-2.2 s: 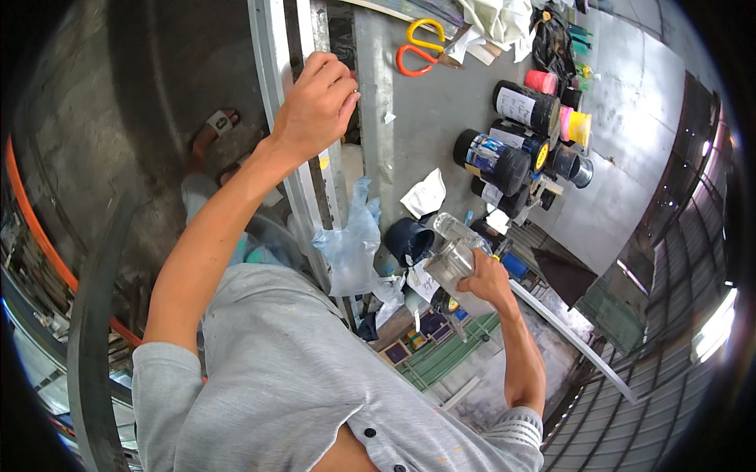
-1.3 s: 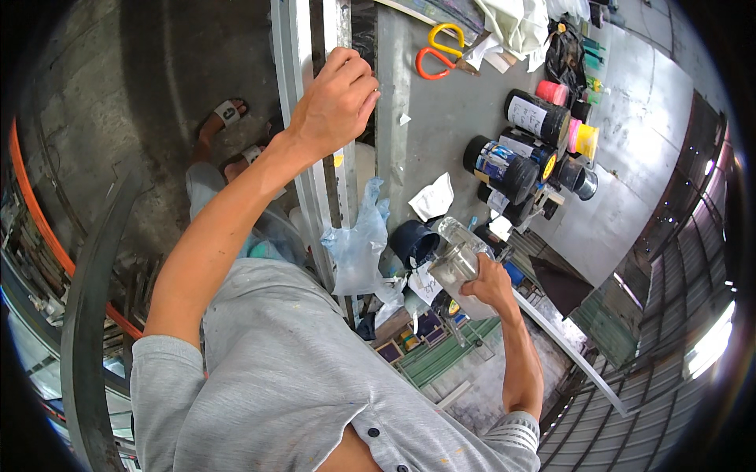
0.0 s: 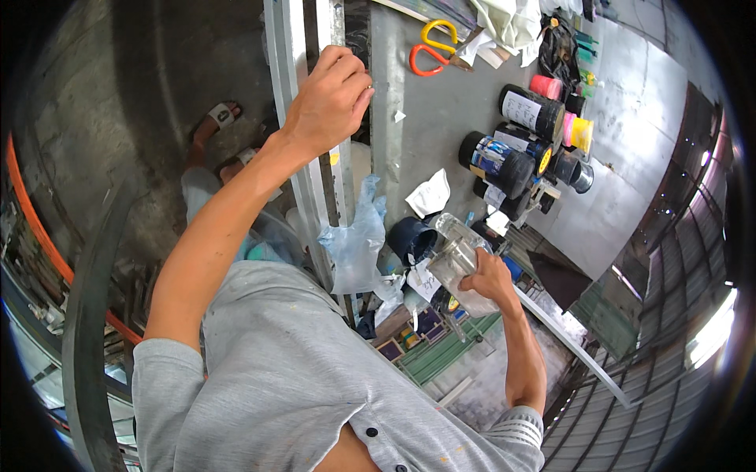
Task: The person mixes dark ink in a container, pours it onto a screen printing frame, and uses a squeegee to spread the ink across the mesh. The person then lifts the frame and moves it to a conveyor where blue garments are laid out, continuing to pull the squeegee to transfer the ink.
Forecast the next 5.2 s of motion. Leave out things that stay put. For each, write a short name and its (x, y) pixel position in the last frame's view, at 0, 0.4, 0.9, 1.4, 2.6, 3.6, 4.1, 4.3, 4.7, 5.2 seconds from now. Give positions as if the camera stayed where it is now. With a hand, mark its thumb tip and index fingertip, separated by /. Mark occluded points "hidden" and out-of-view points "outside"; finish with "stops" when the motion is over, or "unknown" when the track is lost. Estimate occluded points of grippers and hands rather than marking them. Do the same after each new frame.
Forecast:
rectangular metal solvent can: (461, 275) (460, 272) (458, 270) (456, 272) (446, 285) (459, 290) (458, 279) (461, 280) (463, 284) (465, 290)
left hand: (368, 92)/(368, 85) (369, 89)/(369, 83) (369, 89)/(369, 83) (366, 91)/(366, 84) (349, 103)/(359, 95) (353, 106)/(363, 97) (347, 101)/(355, 93) stops
right hand: (463, 285)/(475, 262) (463, 282)/(474, 260) (461, 281)/(472, 255) (458, 281)/(470, 257) (445, 302)/(458, 282) (466, 308)/(475, 285) (461, 291)/(470, 274) (465, 290)/(471, 275) (468, 295)/(474, 280) (467, 301)/(476, 286)

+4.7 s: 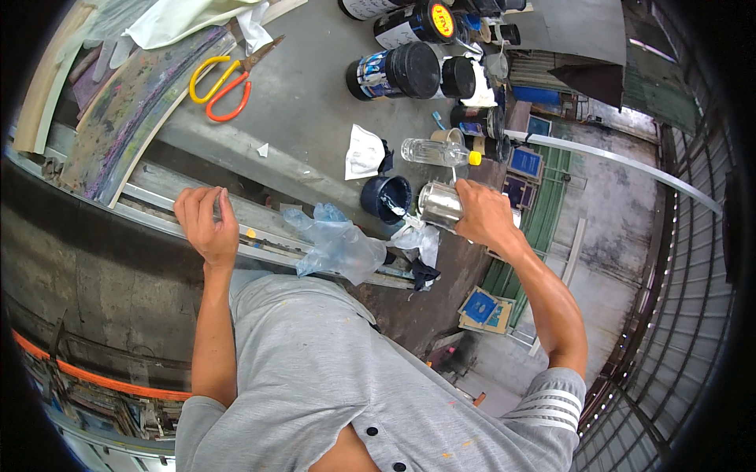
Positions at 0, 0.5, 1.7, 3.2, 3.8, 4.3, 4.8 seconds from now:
rectangular metal solvent can: (456, 209) (461, 213) (471, 220) (463, 245) (444, 216) (343, 122) (342, 119)
left hand: (221, 190)/(216, 187) (222, 191)/(217, 188) (219, 189)/(217, 186) (234, 164)/(230, 161) (212, 143)/(210, 138) (333, 68)/(330, 62) (342, 77)/(340, 70)
right hand: (468, 216)/(465, 197) (471, 221)/(471, 201) (461, 222)/(457, 205) (429, 260)/(445, 232) (408, 241)/(418, 215) (304, 142)/(341, 108) (303, 143)/(337, 111)

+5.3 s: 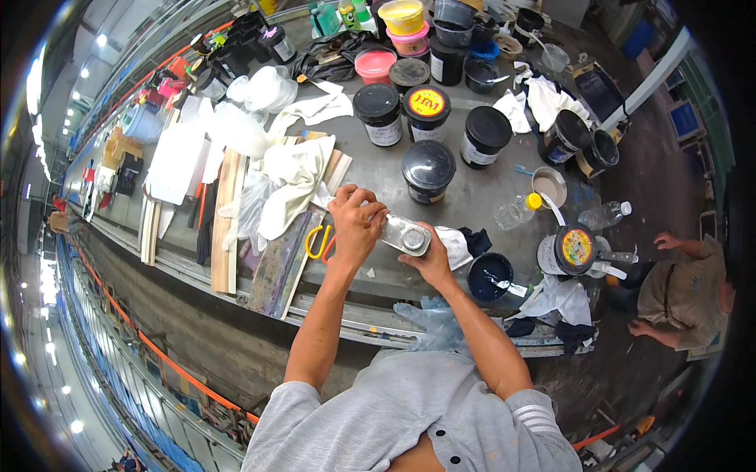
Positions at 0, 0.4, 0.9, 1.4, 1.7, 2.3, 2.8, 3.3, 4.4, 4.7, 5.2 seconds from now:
dark ink mixing cup: (490, 276) (490, 276) (490, 276) (490, 276) (501, 282) (503, 278) (449, 318) (368, 348) (348, 351) (349, 348) (357, 349)
small ink mixing spatula: (510, 287) (510, 287) (510, 287) (510, 286) (515, 288) (507, 301) (443, 331) (360, 360) (344, 366) (357, 369) (350, 352)
left hand: (385, 213)/(385, 208) (378, 211)/(377, 203) (388, 288)/(392, 280) (457, 281)/(465, 267) (465, 272)/(472, 272) (473, 268)/(481, 270) (422, 288)/(451, 285) (350, 325)/(371, 318) (332, 332)/(350, 322) (333, 332)/(351, 322) (338, 331)/(356, 323)
right hand: (397, 260)/(414, 224) (401, 258)/(425, 221) (531, 292)/(529, 294) (514, 288)/(512, 292) (518, 292)/(519, 295) (507, 310)/(510, 307) (452, 336)/(452, 327) (376, 362)/(376, 362) (348, 362)/(355, 362) (362, 363)/(367, 363) (360, 352)/(366, 351)

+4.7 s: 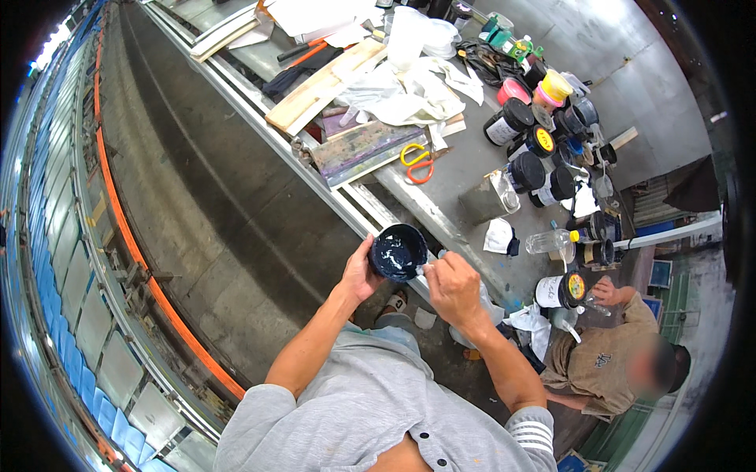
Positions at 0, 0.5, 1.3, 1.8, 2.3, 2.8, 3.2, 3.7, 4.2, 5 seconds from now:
small ink mixing spatula: (419, 269) (418, 250) (419, 270) (415, 261) (419, 243) (412, 264) (412, 250) (423, 258) (411, 261) (434, 259)
right hand: (428, 265)/(432, 268) (430, 254)/(433, 257) (429, 264)/(432, 265) (425, 255)/(430, 263) (429, 248)/(433, 253) (426, 256)/(427, 262) (426, 253)/(426, 257) (424, 256)/(432, 258) (427, 258)/(429, 261) (440, 256)/(441, 261)

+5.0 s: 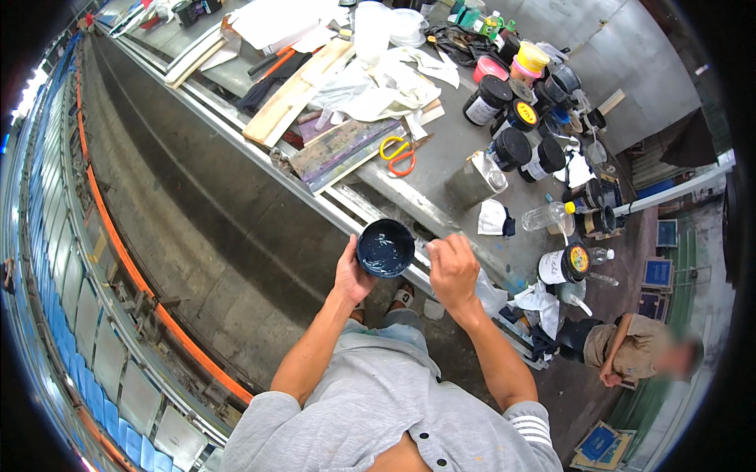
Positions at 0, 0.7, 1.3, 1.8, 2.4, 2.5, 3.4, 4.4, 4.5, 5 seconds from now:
dark ink mixing cup: (385, 248) (381, 246) (387, 247) (421, 261) (394, 244) (396, 244) (439, 244) (446, 239) (447, 240) (458, 253)
small ink mixing spatula: (421, 251) (410, 260) (427, 252) (447, 260) (409, 239) (420, 227) (470, 251) (460, 263) (462, 265) (469, 284)
clear plastic bottle with yellow cap: (547, 215) (547, 215) (547, 215) (547, 215) (547, 215) (547, 215) (547, 215) (547, 215) (554, 215) (537, 279)
left hand: (353, 234)/(377, 233) (348, 236)/(372, 233) (356, 234)/(381, 231) (377, 235)/(394, 238) (365, 230)/(388, 229) (365, 229)/(390, 229) (410, 224)/(434, 227) (428, 227)/(447, 224) (430, 227)/(449, 225) (438, 229)/(458, 235)
right hand: (428, 247)/(430, 251) (418, 258)/(422, 262) (426, 256)/(433, 263) (435, 259)/(437, 262) (425, 246)/(429, 246) (428, 241)/(435, 242) (483, 252)/(482, 260) (527, 223)/(545, 229) (531, 218)/(554, 224) (517, 295)/(519, 280)

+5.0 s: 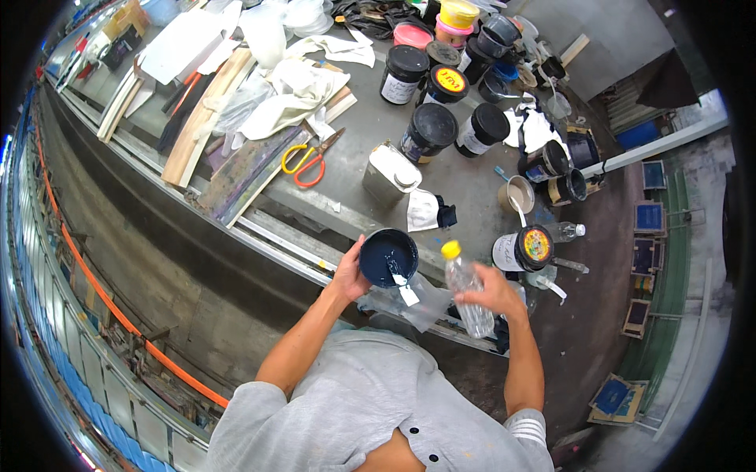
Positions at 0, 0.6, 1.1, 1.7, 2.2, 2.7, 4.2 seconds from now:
dark ink mixing cup: (387, 257) (418, 301) (488, 358) (545, 378) (592, 337) (604, 266) (596, 263)
small ink mixing spatula: (404, 289) (424, 333) (483, 385) (534, 397) (586, 355) (608, 280) (598, 249)
clear plastic bottle with yellow cap: (467, 290) (464, 382) (522, 436) (577, 431) (622, 372) (645, 284) (574, 93)
left hand: (361, 235)/(386, 237) (399, 272)/(418, 281) (483, 334)/(495, 343) (550, 361)/(553, 372) (595, 321)/(596, 332) (600, 257)/(606, 254) (597, 276)/(594, 268)
right hand: (457, 299)/(463, 278) (457, 362)/(444, 369) (517, 411)/(502, 415) (572, 416)/(561, 420) (614, 363)/(605, 368) (633, 293)/(630, 276) (565, 103)/(562, 103)

